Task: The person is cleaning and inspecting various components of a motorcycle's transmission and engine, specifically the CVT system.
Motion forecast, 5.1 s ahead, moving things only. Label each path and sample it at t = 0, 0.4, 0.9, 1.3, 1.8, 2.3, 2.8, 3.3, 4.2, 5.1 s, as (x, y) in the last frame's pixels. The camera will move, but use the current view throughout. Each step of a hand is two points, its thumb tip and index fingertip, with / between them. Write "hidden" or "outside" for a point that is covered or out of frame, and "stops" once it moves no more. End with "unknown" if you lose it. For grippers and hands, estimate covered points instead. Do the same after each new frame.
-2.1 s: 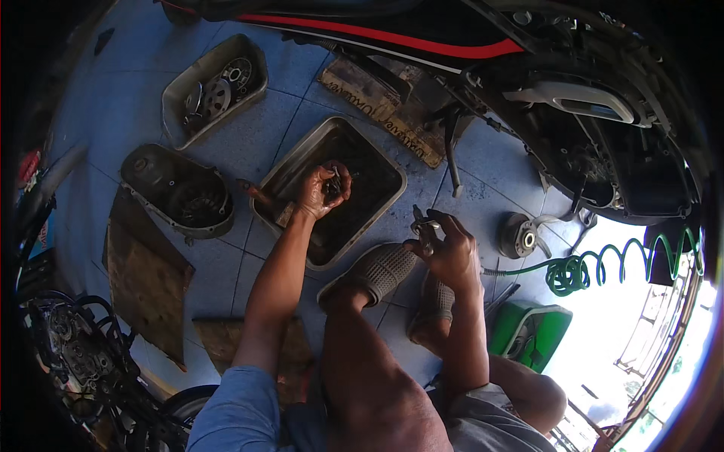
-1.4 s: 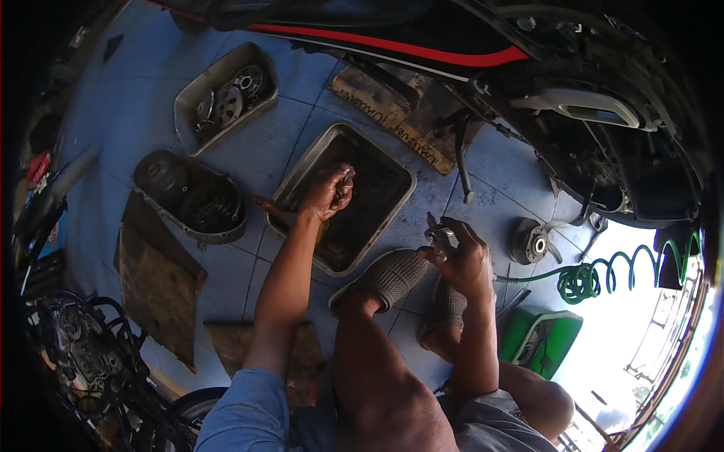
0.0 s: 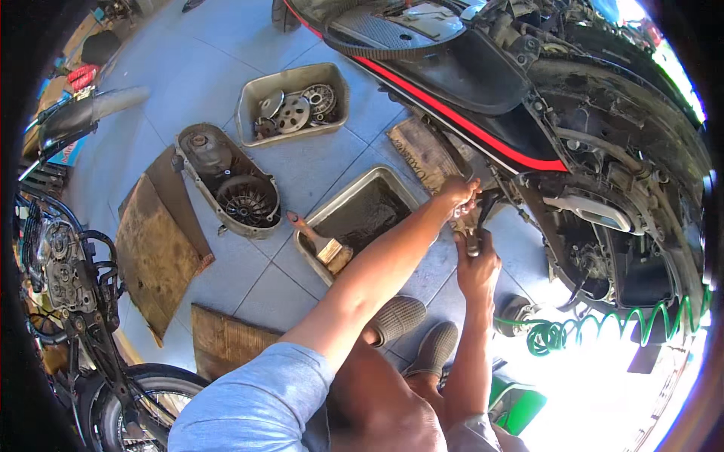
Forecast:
handful of small dark CVT parts: (463, 205) (464, 208) (462, 208) (462, 213) (487, 218) (477, 213) (480, 213) (477, 222) (457, 213) hidden
metal air blow gun with green coiled hose: (471, 240) (469, 241) (467, 250) (475, 240) (482, 255) (492, 263) (483, 264) (482, 265) (461, 264) (457, 289)
left hand: (477, 178)/(477, 193) (478, 182)/(477, 196) (475, 178)/(477, 196) (481, 186)/(478, 204) (498, 226)/(492, 216) (498, 193)/(488, 208) (486, 186)/(489, 203) (495, 195)/(489, 212) (469, 183)/(466, 200) (339, 124)/(338, 131)
right hand: (454, 239)/(473, 231) (457, 234)/(469, 232) (449, 247)/(463, 241) (464, 235)/(475, 233) (469, 246)/(477, 248) (479, 257)/(486, 260) (470, 259)/(481, 257) (467, 262)/(476, 259) (448, 265)/(463, 253) (448, 298)/(465, 274)

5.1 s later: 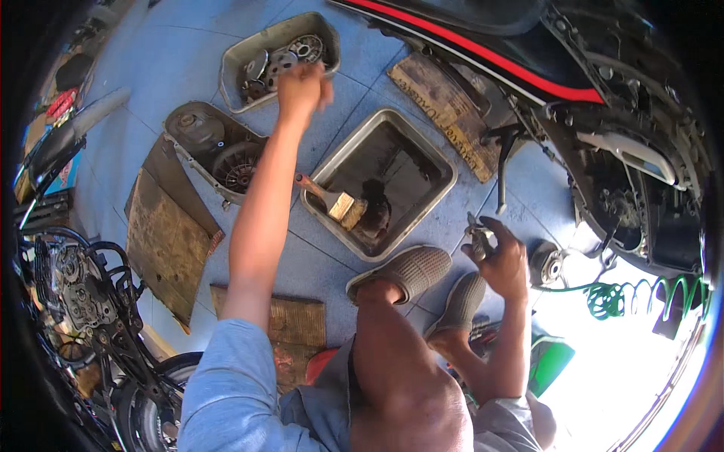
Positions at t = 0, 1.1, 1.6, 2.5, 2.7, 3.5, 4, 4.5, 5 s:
metal air blow gun with green coiled hose: (477, 238) (525, 297) (540, 297) (517, 284) (526, 281) (519, 285) (523, 279) (511, 279) (528, 270)
round metal clutch pulley assembly: (546, 263) (546, 263) (546, 263) (526, 247) (531, 247) (522, 254) (530, 242) (512, 254) (526, 259)
left hand: (323, 72)/(324, 79) (393, 171)/(394, 147) (493, 215)/(485, 191) (529, 235)/(499, 210) (533, 226)/(499, 209) (514, 232)/(496, 228) (514, 216)/(510, 227) (500, 241)/(492, 224) (506, 268)/(519, 235)
right hand: (468, 249)/(485, 221) (527, 305)/(532, 295) (533, 297)/(543, 287) (517, 281)/(519, 279) (522, 274)/(520, 277) (508, 276)/(505, 275) (520, 275)/(516, 279) (507, 280)/(509, 275) (519, 272)/(515, 268)

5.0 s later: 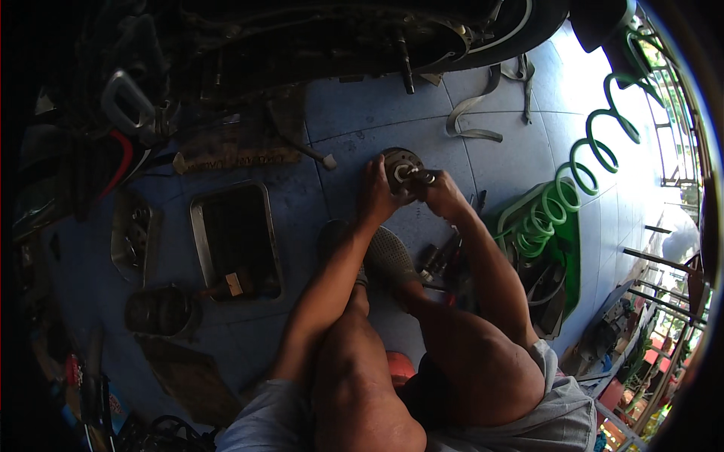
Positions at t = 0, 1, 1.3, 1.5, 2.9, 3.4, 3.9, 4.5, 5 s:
metal air blow gun with green coiled hose: (420, 176) (449, 187) (445, 185) (438, 183) (402, 155) (398, 193) (423, 188) (417, 191) (429, 197)
round metal clutch pulley assembly: (399, 173) (414, 172) (409, 173) (399, 172) (368, 179) (356, 174) (383, 175) (392, 183) (397, 169)
left hand: (406, 192)/(385, 155) (414, 198)/(409, 148) (416, 182)/(389, 138) (406, 180)/(380, 142) (355, 170)/(359, 161) (335, 163)/(346, 156) (394, 182)/(371, 143) (379, 175)/(353, 176) (385, 150)/(369, 160)
right hand: (409, 189)/(408, 186) (427, 205)/(428, 205) (433, 185)/(440, 187) (422, 192)/(424, 195) (395, 163)/(390, 169) (386, 196)/(390, 202) (411, 194)/(418, 197) (401, 207)/(401, 201) (411, 201)/(419, 203)

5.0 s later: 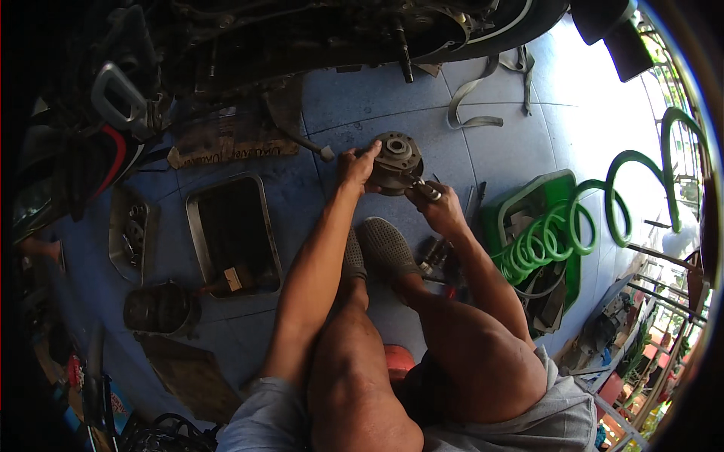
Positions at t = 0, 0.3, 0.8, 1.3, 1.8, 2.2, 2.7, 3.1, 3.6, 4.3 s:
metal air blow gun with green coiled hose: (427, 190) (416, 185) (426, 174) (461, 176) (430, 172) (440, 179) (443, 171) (455, 180) (435, 177) (410, 162)
round metal clutch pulley assembly: (394, 162) (397, 157) (403, 168) (410, 168) (399, 166) (400, 169) (402, 165) (398, 166) (393, 157) (366, 163)
left hand: (381, 142)/(365, 153) (384, 132)/(365, 149) (390, 164)/(364, 165) (420, 193)/(409, 145) (412, 190)/(408, 158) (413, 196)/(405, 167) (414, 193)/(405, 163) (408, 189)/(400, 165) (397, 170)/(372, 154) (365, 157)/(350, 139)
right hand: (408, 194)/(417, 195) (401, 184)/(411, 180) (410, 177)/(418, 176) (442, 189)/(442, 185) (420, 183)/(417, 180) (427, 193)/(432, 193) (430, 188)/(434, 185) (433, 188)/(445, 191) (413, 187)/(428, 185) (400, 167)/(401, 172)

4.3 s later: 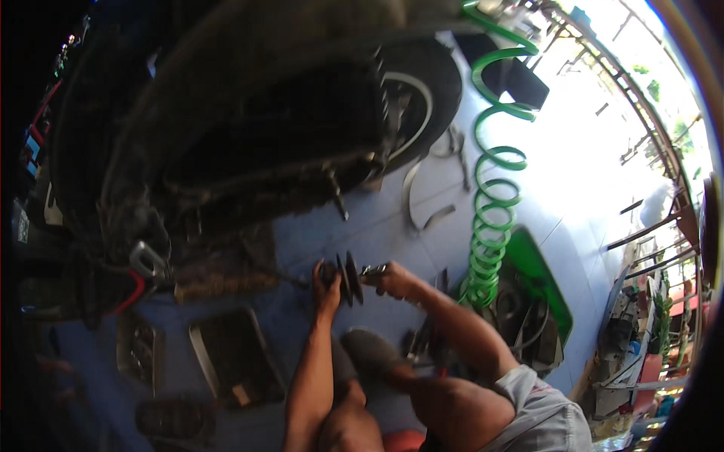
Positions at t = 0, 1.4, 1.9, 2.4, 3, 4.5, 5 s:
metal air blow gun with green coiled hose: (372, 272) (300, 299) stops
round metal clutch pulley assembly: (343, 278) (211, 409) (209, 414) (214, 404) (227, 385) (230, 378) (219, 383)
paintbrush with red-tipped handle: (236, 397) (236, 397) (231, 381) (226, 364) (208, 348) (197, 373) (218, 355)
left hand: (340, 273)/(326, 259) (193, 426)/(188, 402) (198, 442)/(191, 423) (204, 430)/(199, 408) (208, 399)/(213, 382) (211, 385)/(220, 372) (204, 397)/(201, 382)
right hand: (370, 276)/(373, 279) (305, 346)/(297, 342) (249, 397)/(242, 385) (245, 357)/(238, 345) (229, 330)/(229, 323) (228, 367)/(216, 362) (241, 348)/(236, 339)

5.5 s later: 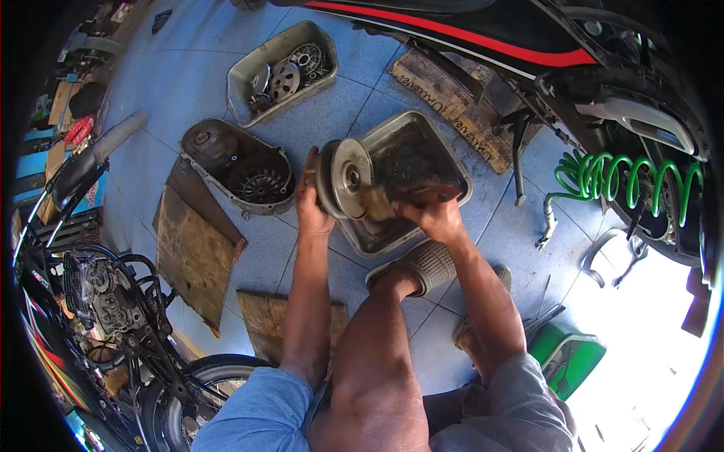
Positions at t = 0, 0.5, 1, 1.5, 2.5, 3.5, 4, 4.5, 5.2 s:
round metal clutch pulley assembly: (343, 179) (338, 179) (349, 189) (333, 182) (346, 197) (332, 183) (329, 193) (332, 191) (369, 188)
paintbrush with red-tipped handle: (402, 199) (400, 212) (402, 181) (394, 193) (380, 234) (380, 198) (389, 194) (372, 192) (405, 221)
left hand: (306, 178)/(317, 151) (299, 176)/(317, 159) (317, 182)/(327, 169) (302, 190)/(298, 164) (316, 183)/(343, 183) (321, 197)/(303, 152) (304, 196)/(302, 164) (309, 187)/(303, 166) (331, 171)/(346, 162)
right hand: (394, 201)/(397, 192) (393, 220)/(395, 206) (392, 196)/(397, 178) (381, 203)/(386, 190) (389, 245)/(372, 231) (381, 208)/(373, 191) (384, 209)/(389, 191) (384, 212)/(377, 191) (534, 221)/(541, 202)

